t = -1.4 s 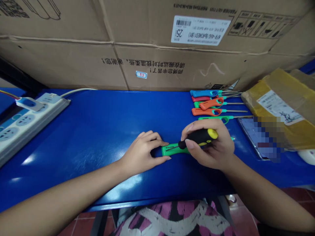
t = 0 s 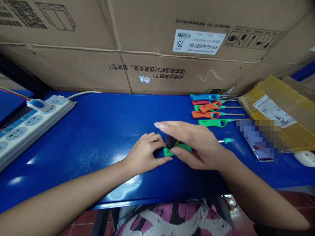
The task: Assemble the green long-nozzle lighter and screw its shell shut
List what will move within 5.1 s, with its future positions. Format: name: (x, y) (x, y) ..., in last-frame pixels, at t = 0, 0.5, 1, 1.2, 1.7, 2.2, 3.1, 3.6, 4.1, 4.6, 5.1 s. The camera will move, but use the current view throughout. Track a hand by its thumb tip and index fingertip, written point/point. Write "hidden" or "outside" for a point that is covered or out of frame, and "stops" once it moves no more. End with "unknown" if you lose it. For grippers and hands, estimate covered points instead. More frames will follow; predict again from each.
black and yellow screwdriver: (172, 141) (179, 143) (178, 138) (180, 146) (176, 145) (159, 178) (167, 159) (181, 133) stops
right hand: (170, 153)/(156, 134) (172, 149)/(165, 130) (179, 150)/(169, 119) (174, 154)/(168, 130) (177, 155)/(165, 131) (162, 190)/(142, 197) (167, 169)/(159, 159) (182, 140)/(183, 120) (180, 142)/(182, 123) stops

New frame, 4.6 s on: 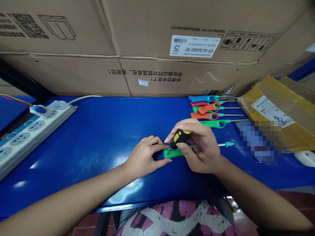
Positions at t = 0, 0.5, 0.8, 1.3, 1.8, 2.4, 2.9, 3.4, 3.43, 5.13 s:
black and yellow screwdriver: (178, 139) (178, 138) (177, 140) (172, 149) (174, 143) (177, 146) (175, 146) (172, 156) (172, 155) (174, 145)
right hand: (179, 146)/(179, 129) (179, 146)/(181, 128) (175, 148)/(175, 133) (172, 154)/(164, 143) (174, 147)/(163, 135) (171, 154)/(166, 137) (182, 153)/(159, 140) (175, 160)/(156, 148) (173, 161)/(159, 150) (171, 153)/(159, 140)

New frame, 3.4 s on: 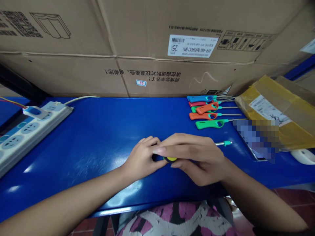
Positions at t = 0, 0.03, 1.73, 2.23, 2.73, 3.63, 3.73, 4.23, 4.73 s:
green long-nozzle lighter: (190, 150) (189, 150) (188, 150) (189, 151) (189, 152) (189, 150) (188, 150) (177, 150) (172, 144)
black and yellow screwdriver: (171, 157) (171, 156) (173, 146) (172, 151) (170, 149) (170, 147) (169, 147) (181, 118) (167, 126)
right hand: (174, 161)/(154, 149) (172, 162)/(157, 152) (170, 154)/(157, 141) (175, 156)/(155, 150) (169, 158)/(157, 145) (169, 158)/(162, 142) (166, 159)/(162, 142) (188, 117)/(195, 106) (186, 125)/(181, 122)

